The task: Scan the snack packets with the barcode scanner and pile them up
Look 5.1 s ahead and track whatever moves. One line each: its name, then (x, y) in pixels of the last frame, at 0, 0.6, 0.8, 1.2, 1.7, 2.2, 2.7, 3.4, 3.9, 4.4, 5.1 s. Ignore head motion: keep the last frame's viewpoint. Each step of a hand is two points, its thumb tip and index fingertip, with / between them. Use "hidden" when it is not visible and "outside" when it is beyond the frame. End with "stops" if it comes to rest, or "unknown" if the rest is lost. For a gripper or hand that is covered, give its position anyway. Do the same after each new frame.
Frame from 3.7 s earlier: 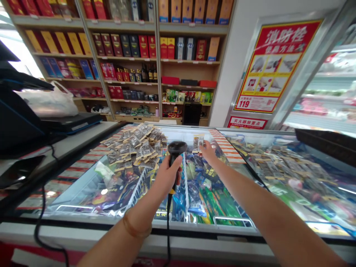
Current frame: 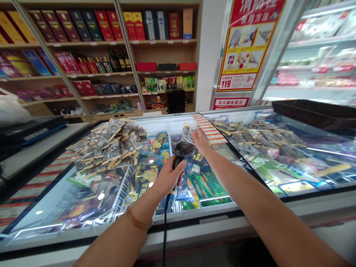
black barcode scanner: (182, 152) (112, 156) (86, 161) (69, 164) (165, 140) (183, 146) (181, 147) (177, 147) (182, 146) (190, 147) (192, 149)
small clear and tan snack packet: (188, 134) (163, 134) (141, 138) (127, 145) stops
small clear and tan snack packet: hidden hidden hidden hidden hidden (246, 138) (206, 131) (189, 136) (202, 126) (196, 131) (196, 133)
left hand: (189, 160)/(183, 165) (119, 158)/(122, 168) (93, 161)/(99, 171) (79, 163)/(84, 170) (173, 139)/(168, 148) (189, 149)/(184, 156) (189, 149)/(183, 157) (186, 148)/(180, 155) (191, 151)/(184, 156) (197, 156)/(190, 161) (197, 159)/(191, 162)
right hand: (191, 132)/(189, 132) (166, 132)/(169, 129) (148, 135)/(152, 131) (134, 144)/(135, 139) (218, 134)/(215, 132) (248, 142)/(248, 141) (211, 131)/(207, 131) (187, 141)/(192, 137) (202, 127)/(205, 128) (195, 130)/(196, 128) (195, 130)/(196, 128)

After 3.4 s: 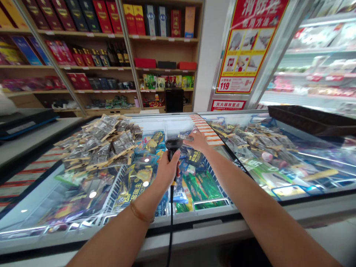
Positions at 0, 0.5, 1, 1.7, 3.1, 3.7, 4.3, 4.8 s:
black barcode scanner: (174, 148) (179, 146) (186, 148) (189, 151) (103, 147) (187, 147) (180, 147) (184, 150)
small clear and tan snack packet: (186, 136) (200, 127) (193, 132) (193, 133) (132, 134) hidden hidden hidden
small clear and tan snack packet: hidden hidden hidden hidden hidden (236, 136) (216, 126) (188, 133)
left hand: (182, 149)/(176, 156) (187, 153)/(180, 157) (193, 158)/(186, 163) (194, 161)/(187, 164) (112, 148)/(113, 157) (193, 151)/(188, 158) (188, 154)/(182, 160) (190, 159)/(184, 163)
right hand: (184, 141)/(189, 138) (200, 128)/(202, 129) (193, 131)/(193, 129) (193, 131)/(193, 129) (139, 131)/(143, 132) (232, 138)/(236, 136) (213, 127)/(214, 125) (187, 132)/(187, 130)

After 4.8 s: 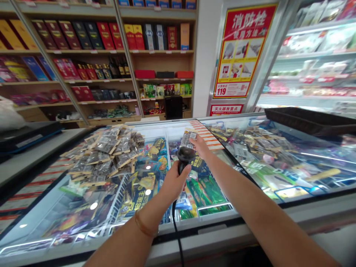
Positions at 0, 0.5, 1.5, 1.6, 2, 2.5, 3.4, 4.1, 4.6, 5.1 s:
black barcode scanner: (185, 156) (187, 157) (171, 149) (164, 147) (95, 148) (85, 152) (181, 152) (177, 152) (176, 152) (186, 154)
small clear and tan snack packet: (189, 139) (189, 139) (186, 139) (186, 139) (128, 126) hidden hidden hidden hidden hidden
small clear and tan snack packet: hidden hidden hidden hidden hidden hidden (254, 145) (205, 141) (193, 145) (197, 139)
left hand: (192, 164)/(186, 168) (193, 165)/(187, 169) (179, 153)/(175, 159) (171, 148)/(169, 157) (104, 146)/(108, 155) (94, 147)/(99, 157) (189, 155)/(183, 162) (187, 154)/(181, 160) (184, 154)/(180, 160) (193, 160)/(188, 164)

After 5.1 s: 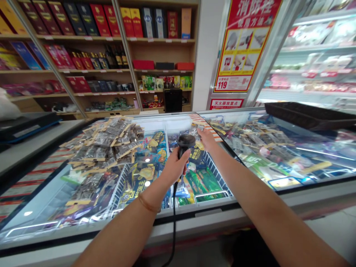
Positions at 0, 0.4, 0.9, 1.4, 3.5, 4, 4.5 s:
black barcode scanner: (185, 145) (192, 147) (192, 148) (181, 139) (175, 144) (169, 142) (170, 142)
small clear and tan snack packet: hidden hidden hidden hidden (242, 140) (183, 138) (182, 131)
left hand: (192, 150)/(186, 154) (198, 156)/(191, 159) (198, 156)/(191, 160) (189, 143)/(183, 149) (182, 148)/(177, 155) (177, 146)/(172, 151) (177, 147)/(173, 152)
right hand: (195, 127)/(195, 130) (199, 124)/(198, 126) (199, 125)/(198, 126) (198, 131)/(198, 130) (242, 141)/(247, 144) (180, 138)/(184, 141) (177, 134)/(180, 132)

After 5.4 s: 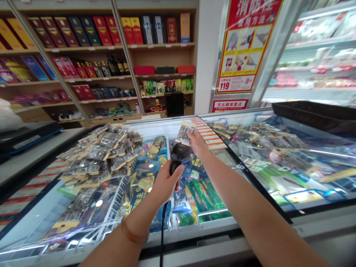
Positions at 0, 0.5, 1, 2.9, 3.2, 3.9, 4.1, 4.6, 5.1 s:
black barcode scanner: (180, 155) (180, 155) (159, 147) (170, 153) (169, 154) (175, 155) (183, 158) stops
small clear and tan snack packet: hidden hidden hidden hidden (242, 134) (184, 137) stops
left hand: (185, 165)/(180, 170) (185, 165)/(180, 170) (165, 151)/(163, 159) (178, 159)/(174, 163) (177, 159)/(172, 164) (182, 162)/(177, 168) (187, 169)/(183, 173) stops

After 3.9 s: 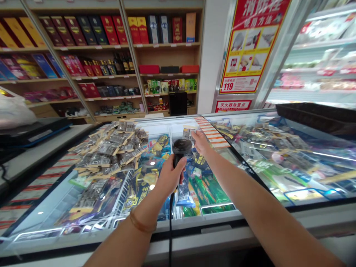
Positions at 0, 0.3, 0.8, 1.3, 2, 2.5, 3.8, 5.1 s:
black barcode scanner: (181, 151) (188, 154) (189, 155) (188, 154) (81, 163) (62, 171) (187, 152) (194, 155)
small clear and tan snack packet: (189, 135) (190, 135) (189, 135) (190, 136) (150, 127) (106, 135) hidden hidden
left hand: (188, 157)/(183, 163) (193, 163)/(188, 168) (193, 165)/(188, 170) (193, 164)/(188, 168) (88, 165)/(98, 171) (70, 173)/(83, 180) (196, 161)/(189, 166) (199, 166)/(194, 169)
right hand: (189, 129)/(188, 131) (190, 128)/(189, 130) (192, 127)/(191, 129) (191, 130)/(190, 134) (150, 128)/(152, 125) (111, 134)/(113, 132) unknown

